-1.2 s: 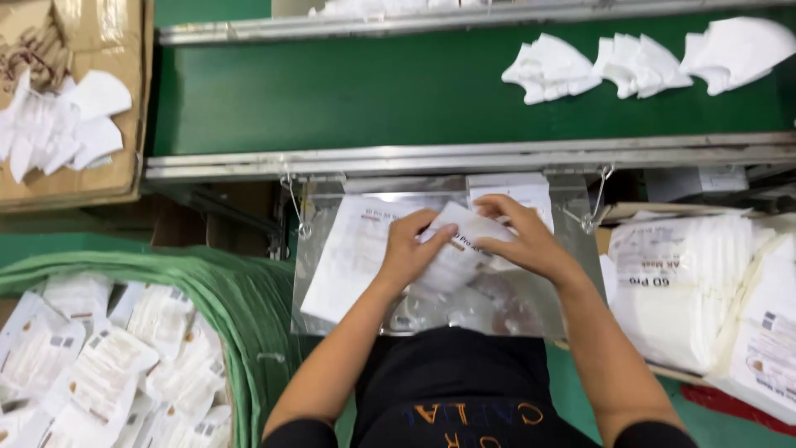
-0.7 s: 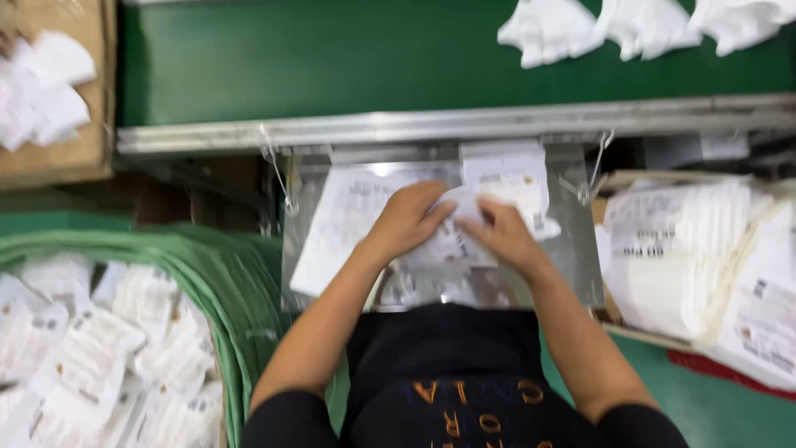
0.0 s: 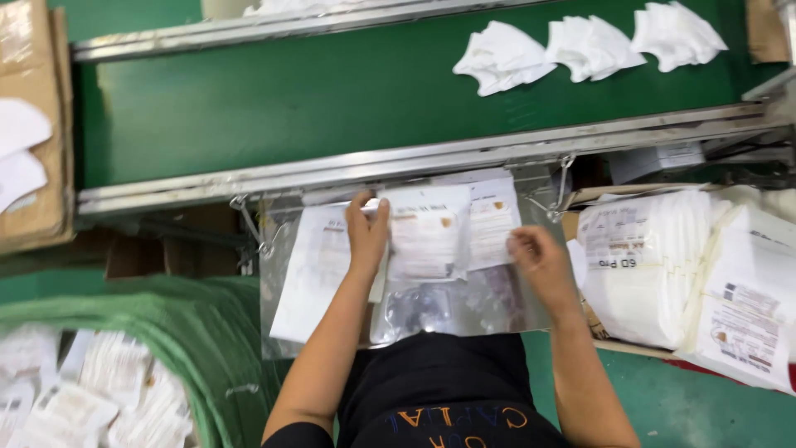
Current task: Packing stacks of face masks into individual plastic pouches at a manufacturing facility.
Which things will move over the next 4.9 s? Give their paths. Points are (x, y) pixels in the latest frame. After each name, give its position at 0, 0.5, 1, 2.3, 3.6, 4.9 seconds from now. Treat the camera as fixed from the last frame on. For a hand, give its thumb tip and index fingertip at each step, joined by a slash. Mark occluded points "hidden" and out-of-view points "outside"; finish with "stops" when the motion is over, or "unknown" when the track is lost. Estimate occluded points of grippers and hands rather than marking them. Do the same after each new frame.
stack of white face masks: (592, 47) (592, 47) (470, 17) (393, 103) (389, 69) (405, 86)
left hand: (380, 201)/(364, 190) (337, 133)/(332, 123) (346, 137)/(341, 130) (381, 126)/(363, 113) (388, 91)/(387, 87) (435, 147)/(427, 86)
right hand: (507, 248)/(509, 241) (575, 100)/(619, 60) (478, 71)/(493, 40) (476, 132)/(480, 120) (428, 132)/(434, 88) (423, 136)/(435, 67)

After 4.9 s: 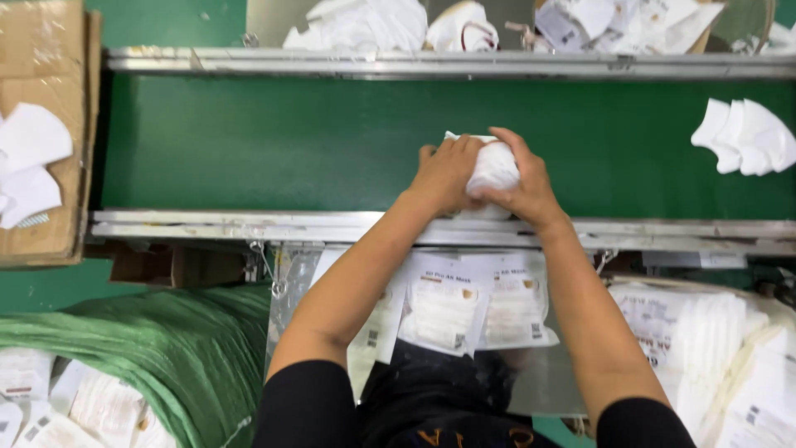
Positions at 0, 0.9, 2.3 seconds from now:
stack of white face masks: (485, 172) (510, 115) (498, 181)
left hand: (480, 207)/(485, 144) (413, 136)/(403, 122) (384, 223)/(369, 212)
right hand: (474, 198)/(501, 130) (523, 119)/(516, 113) (500, 190)/(498, 162)

